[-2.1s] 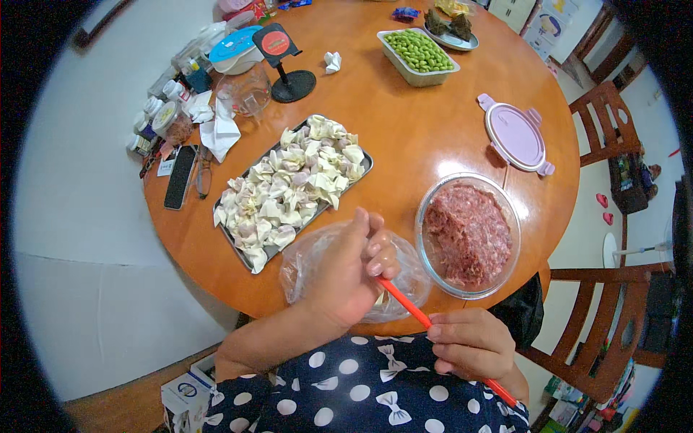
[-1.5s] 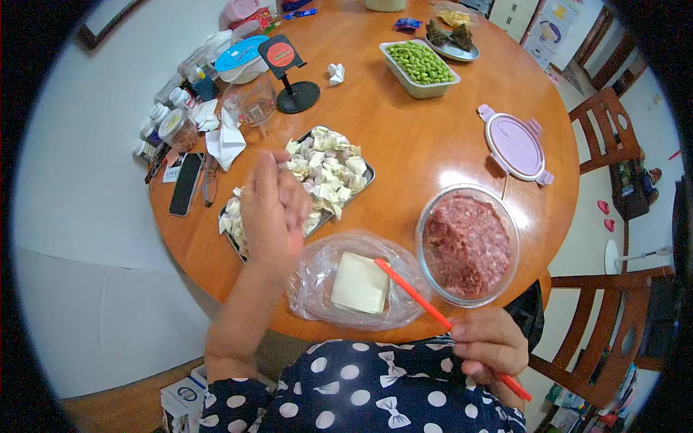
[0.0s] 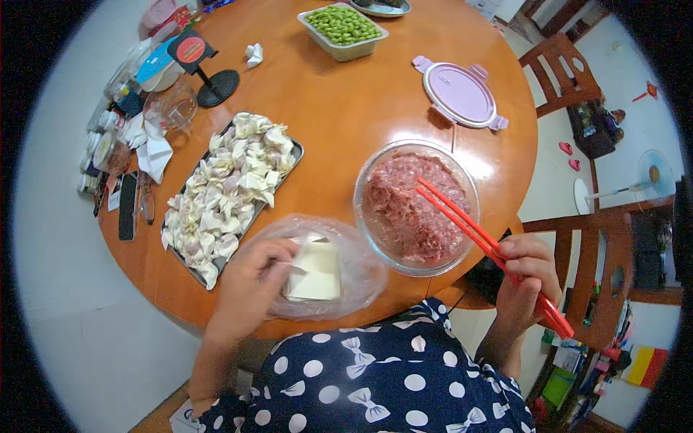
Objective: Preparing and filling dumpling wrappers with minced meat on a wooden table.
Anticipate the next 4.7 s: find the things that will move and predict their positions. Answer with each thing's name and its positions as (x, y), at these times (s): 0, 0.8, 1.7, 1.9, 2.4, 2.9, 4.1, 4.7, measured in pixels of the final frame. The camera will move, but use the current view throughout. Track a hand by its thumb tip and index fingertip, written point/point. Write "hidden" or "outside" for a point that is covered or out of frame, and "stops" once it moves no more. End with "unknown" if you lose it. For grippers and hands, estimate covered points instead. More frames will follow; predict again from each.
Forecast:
red chopsticks: (494, 253) (455, 266) (450, 264) (450, 262) (440, 266) (458, 273) (431, 276) (441, 284)
dumpling wrapper: (307, 268) (300, 269) (304, 273) (305, 271) (304, 267) (306, 261) (328, 260) (329, 269)
left hand: (287, 266)/(285, 263) (284, 270)/(296, 246) (281, 248)/(315, 242) (283, 244)/(313, 239) (281, 237)/(310, 230) (279, 234)/(311, 222) (291, 233)/(331, 227) (333, 261)/(346, 249)
right hand: (533, 288)/(510, 265) (440, 276)/(447, 264) (426, 258)/(432, 250) (431, 258)/(435, 250) (412, 272)/(422, 256) (439, 276)/(447, 263) (501, 257)/(463, 268) (467, 299)/(447, 291)

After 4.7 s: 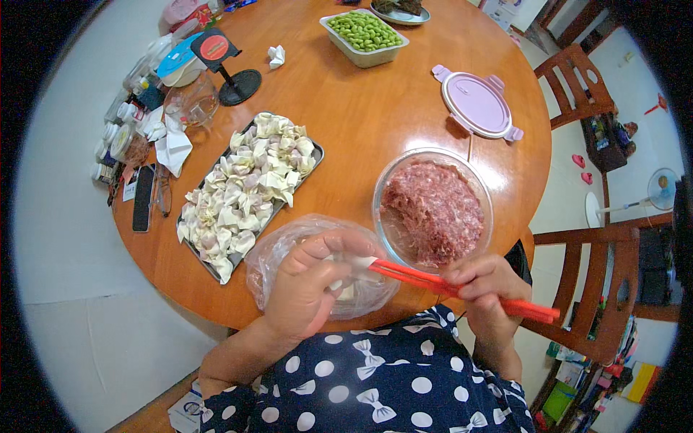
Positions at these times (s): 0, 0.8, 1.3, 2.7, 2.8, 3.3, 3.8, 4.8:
red chopsticks: (455, 289) (455, 305) (437, 309) (461, 270) (462, 272) (464, 268) (467, 267) (448, 277)
dumpling wrapper: (349, 267) (341, 260) (330, 246) hidden hidden hidden hidden hidden
left hand: (352, 261)/(365, 250) (345, 252)/(350, 240) (326, 222)/(339, 206) (338, 299)/(341, 283) (338, 298)/(338, 283) (336, 297)/(338, 284) (331, 289)/(328, 280) (311, 247)/(333, 234)
right hand: (479, 304)/(460, 296) (496, 334)/(468, 316) (457, 356)/(447, 327) (514, 322)/(493, 296) (516, 324)/(494, 297) (520, 314)/(494, 292) (523, 313)/(497, 291) (425, 284)/(437, 269)

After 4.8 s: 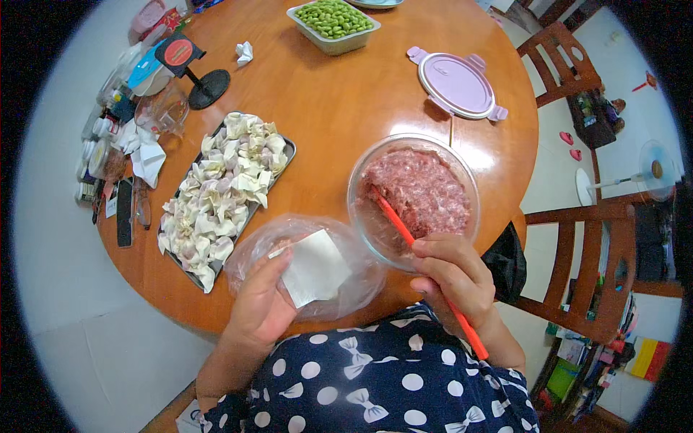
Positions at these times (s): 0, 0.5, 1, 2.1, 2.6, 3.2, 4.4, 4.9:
red chopsticks: (431, 271) (438, 268) (440, 265) (416, 306) (437, 283) (444, 300) (377, 327) (441, 281)
dumpling wrapper: (313, 267) (313, 266) (317, 265) (315, 243) (311, 266) (298, 258) hidden hidden
left hand: (287, 250)/(309, 233) (288, 246)/(309, 232) (290, 244)/(313, 231) (282, 226)/(318, 215) (278, 226)/(322, 229) (306, 254)/(305, 218) (248, 202)/(268, 199) (268, 236)/(274, 214)
right hand: (407, 280)/(419, 264) (415, 281)/(430, 264) (423, 267)/(430, 259) (426, 345)/(427, 333) (478, 289)/(450, 287) (519, 337)/(478, 321) (388, 378)/(377, 350) (484, 354)/(456, 310)

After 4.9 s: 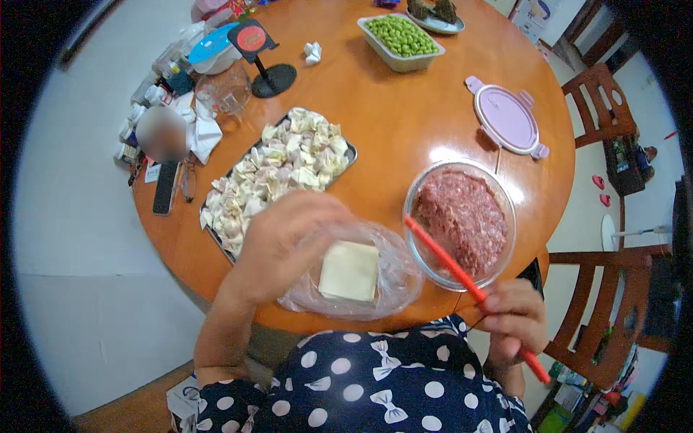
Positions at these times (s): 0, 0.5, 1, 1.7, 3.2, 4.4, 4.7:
red chopsticks: (479, 296) (484, 289) (488, 283) (503, 277) (489, 283) (458, 303) (465, 309)
dumpling wrapper: (350, 272) (350, 272) (355, 264) (316, 249) (374, 270) (369, 258) (378, 261)
left hand: (325, 229)/(334, 209) (355, 299)/(358, 287) (355, 297)/(359, 284) (288, 235)/(304, 234) (343, 247)/(365, 238) (342, 225)/(374, 233) (371, 251)/(384, 238)

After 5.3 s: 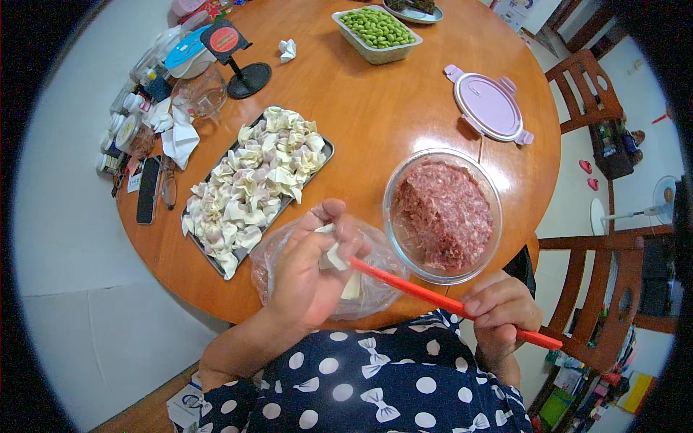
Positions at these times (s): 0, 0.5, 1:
red chopsticks: (455, 306) (428, 314) (424, 320)
dumpling wrapper: (331, 250) (346, 247) (342, 238)
left hand: (339, 243)/(340, 206) (344, 226)/(359, 217) (333, 222)/(348, 203)
right hand: (510, 337)/(478, 323) (421, 363)/(428, 333) (415, 370)/(419, 337)

